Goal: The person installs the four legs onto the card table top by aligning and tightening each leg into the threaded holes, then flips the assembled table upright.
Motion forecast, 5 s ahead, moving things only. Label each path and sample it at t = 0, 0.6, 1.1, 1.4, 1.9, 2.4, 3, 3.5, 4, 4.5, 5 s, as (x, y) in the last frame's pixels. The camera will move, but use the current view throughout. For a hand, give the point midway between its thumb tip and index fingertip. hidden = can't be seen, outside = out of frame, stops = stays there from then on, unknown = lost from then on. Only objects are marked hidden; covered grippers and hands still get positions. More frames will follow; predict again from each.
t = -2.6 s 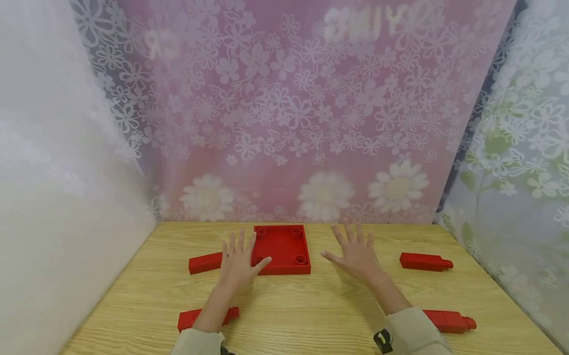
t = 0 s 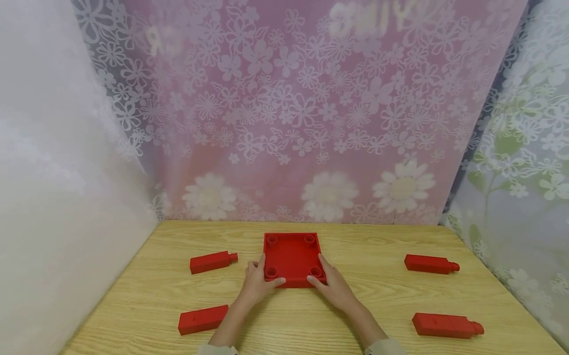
red square table top: (293, 259) (298, 264) (301, 267) (304, 270) (307, 273) (310, 277) (315, 280) (319, 282) stops
left hand: (281, 265) (286, 269) (289, 272) (291, 275) (294, 278) (296, 281) (301, 284) (305, 286) (308, 289) (289, 285) (230, 297)
right hand: (319, 264) (325, 269) (329, 273) unknown

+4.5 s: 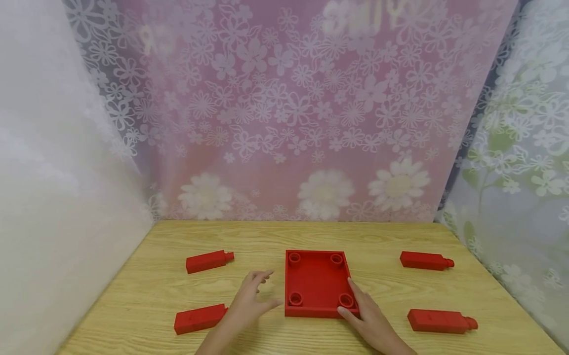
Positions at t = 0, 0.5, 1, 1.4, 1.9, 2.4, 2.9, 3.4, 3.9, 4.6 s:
red table leg: (204, 319) (204, 319) (204, 319) (205, 317) (207, 313) (216, 299) (225, 286) (237, 276) (248, 264) (263, 246)
left hand: (285, 284) (225, 296) (210, 312) (209, 314) (211, 309) (218, 296) (228, 282) (239, 272) (249, 260) (263, 239)

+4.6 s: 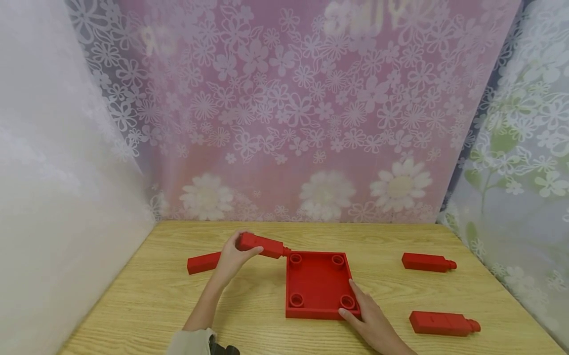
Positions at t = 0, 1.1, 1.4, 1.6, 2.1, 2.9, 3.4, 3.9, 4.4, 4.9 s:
red table leg: (264, 247) (283, 240) (287, 242) (288, 242) (291, 241) (294, 241) stops
left hand: (264, 240) (288, 229) (292, 232) (294, 231) (299, 230) (300, 227) (308, 225) (306, 223) (302, 223) (309, 224)

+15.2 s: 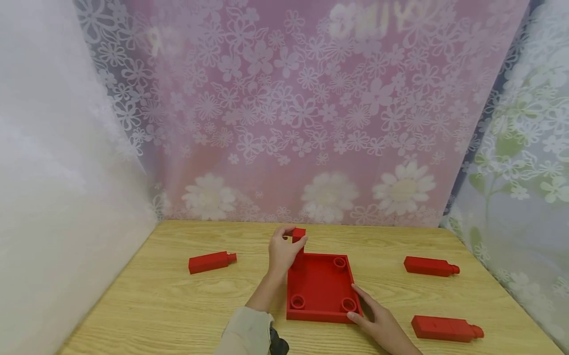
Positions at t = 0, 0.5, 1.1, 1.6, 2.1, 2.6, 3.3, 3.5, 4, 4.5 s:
red table leg: (212, 261) (212, 261) (212, 261) (212, 261) (212, 261) (211, 261) (215, 260) (217, 257) (223, 255) (234, 257)
left hand: (308, 232) (307, 231) (275, 231) (229, 241) (207, 256) (206, 262) (211, 258) (212, 256) (219, 251) (229, 252)

